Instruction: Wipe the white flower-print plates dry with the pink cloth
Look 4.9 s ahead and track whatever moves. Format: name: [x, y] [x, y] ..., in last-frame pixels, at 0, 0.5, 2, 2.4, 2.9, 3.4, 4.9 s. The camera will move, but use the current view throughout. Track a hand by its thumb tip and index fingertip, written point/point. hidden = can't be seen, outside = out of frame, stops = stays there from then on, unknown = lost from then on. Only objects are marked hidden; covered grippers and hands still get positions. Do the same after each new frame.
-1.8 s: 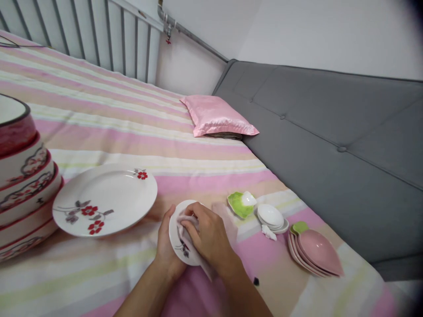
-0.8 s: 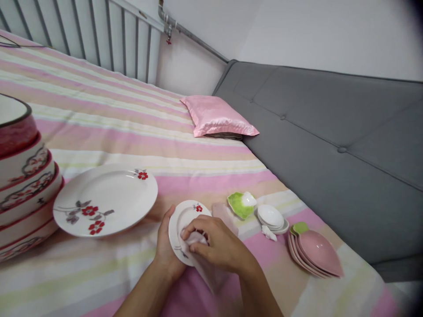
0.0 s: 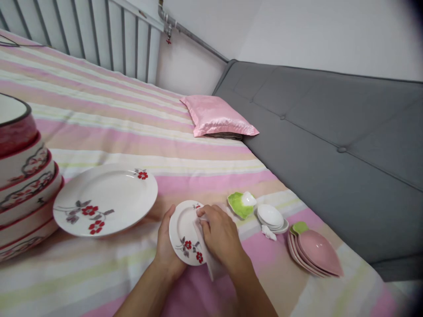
pale pink cloth: [208, 252] [209, 263] [204, 260] [200, 247] [214, 260] [204, 260] [197, 250]
right hand: [207, 221]/[198, 216] [202, 244]/[195, 242] [193, 240]/[182, 240] [197, 217]/[188, 214] [209, 233]/[203, 231] [192, 235]/[181, 236] [190, 223]/[181, 218]

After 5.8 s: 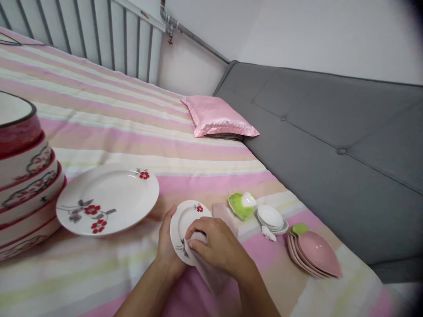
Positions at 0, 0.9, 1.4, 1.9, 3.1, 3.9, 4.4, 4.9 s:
pale pink cloth: [207, 262] [213, 257] [205, 260] [202, 243] [201, 251] [211, 265] [198, 240] [186, 225]
left hand: [181, 206]/[197, 210] [181, 206]/[200, 207] [181, 206]/[196, 210] [183, 207]/[198, 208] [187, 208]/[200, 208] [173, 207]/[190, 202] [181, 208]/[195, 205] [174, 208]/[188, 202]
right hand: [195, 241]/[186, 242] [208, 225]/[203, 225] [192, 237]/[184, 238] [200, 213]/[193, 211] [194, 219]/[189, 218] [201, 238]/[194, 240] [197, 213]/[188, 209] [193, 218]/[183, 207]

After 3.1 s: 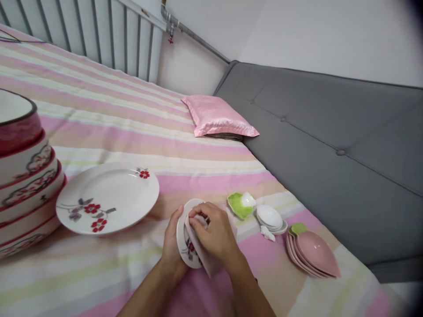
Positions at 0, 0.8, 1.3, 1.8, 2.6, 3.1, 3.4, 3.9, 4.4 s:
small white flower-print plate: [194, 233] [187, 227] [192, 231] [187, 229] [187, 226] [189, 223] [191, 221] [187, 215] [211, 207]
pale pink cloth: [201, 250] [210, 264] [197, 239] [186, 225] [198, 250] [200, 259] [209, 258] [213, 245] [227, 233]
left hand: [187, 208]/[200, 207] [172, 206]/[190, 202] [180, 208]/[194, 204] [174, 207]/[188, 202] [174, 207]/[187, 207] [174, 205]/[190, 207] [174, 203]/[194, 198] [168, 201]/[184, 190] [208, 206]/[208, 193]
right hand: [194, 219]/[189, 218] [201, 238]/[193, 240] [197, 213]/[188, 208] [193, 218]/[183, 207] [184, 234]/[174, 222] [186, 254]/[179, 233] [197, 253]/[194, 232] [208, 214]/[214, 209] [230, 197]/[228, 194]

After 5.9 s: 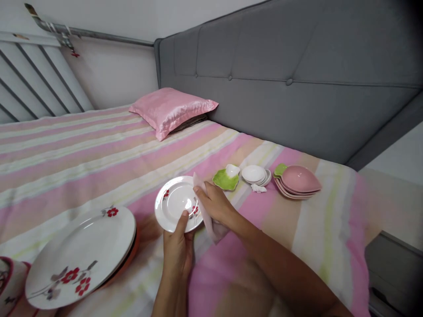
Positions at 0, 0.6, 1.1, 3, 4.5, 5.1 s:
small white flower-print plate: [180, 204] [197, 213] [206, 238] [188, 205] [196, 209] [187, 200]
pale pink cloth: [209, 217] [216, 201] [210, 217] [213, 214] [220, 216] [213, 216]
left hand: [189, 209]/[177, 198] [204, 220]/[190, 202] [206, 240]/[201, 219] [188, 211]/[173, 200] [176, 213]/[180, 207] [191, 211]/[178, 200]
right hand: [196, 186]/[199, 195] [201, 180]/[205, 187] [188, 202]/[196, 204] [205, 179]/[205, 186] [203, 178]/[208, 187] [208, 176]/[205, 183]

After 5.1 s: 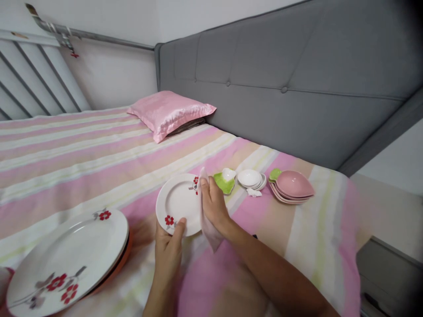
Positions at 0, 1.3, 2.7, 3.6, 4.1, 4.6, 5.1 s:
small white flower-print plate: [182, 204] [197, 249] [180, 214] [196, 258] [188, 199] [178, 204] [186, 210]
pale pink cloth: [208, 220] [211, 230] [208, 221] [176, 211] [211, 217] [205, 223] [211, 223]
left hand: [185, 216]/[173, 204] [178, 217]/[188, 212] [183, 221]/[176, 209] [185, 234]/[187, 235] [193, 213]/[178, 197] [184, 212]/[167, 200] [186, 218]/[175, 203]
right hand: [204, 180]/[201, 187] [181, 210]/[190, 215] [195, 186]/[199, 191] [177, 216]/[185, 220] [212, 175]/[206, 184] [201, 185]/[200, 190] [202, 181]/[202, 190]

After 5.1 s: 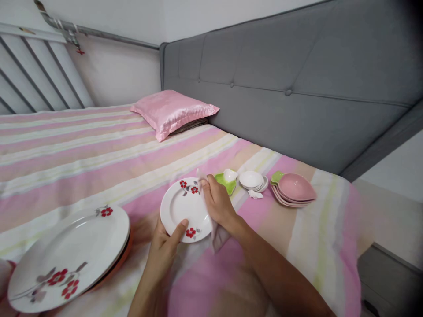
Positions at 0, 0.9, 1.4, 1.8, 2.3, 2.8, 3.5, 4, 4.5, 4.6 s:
small white flower-print plate: [188, 210] [200, 265] [194, 206] [181, 207] [180, 210] [196, 232] [193, 232] [184, 205] [183, 210] [185, 212]
pale pink cloth: [213, 223] [177, 218] [216, 220] [207, 222] [209, 224] [207, 214] [213, 221] [210, 220] [210, 223] [212, 225]
left hand: [187, 217]/[177, 202] [188, 251]/[194, 234] [176, 213]/[181, 203] unknown
right hand: [204, 181]/[204, 190] [181, 220]/[189, 228] [209, 177]/[209, 188] [202, 184]/[201, 191] [199, 186]/[200, 192] [193, 196]/[197, 204] [192, 193]/[200, 201] [205, 180]/[205, 187] [201, 185]/[202, 190] [200, 185]/[202, 191]

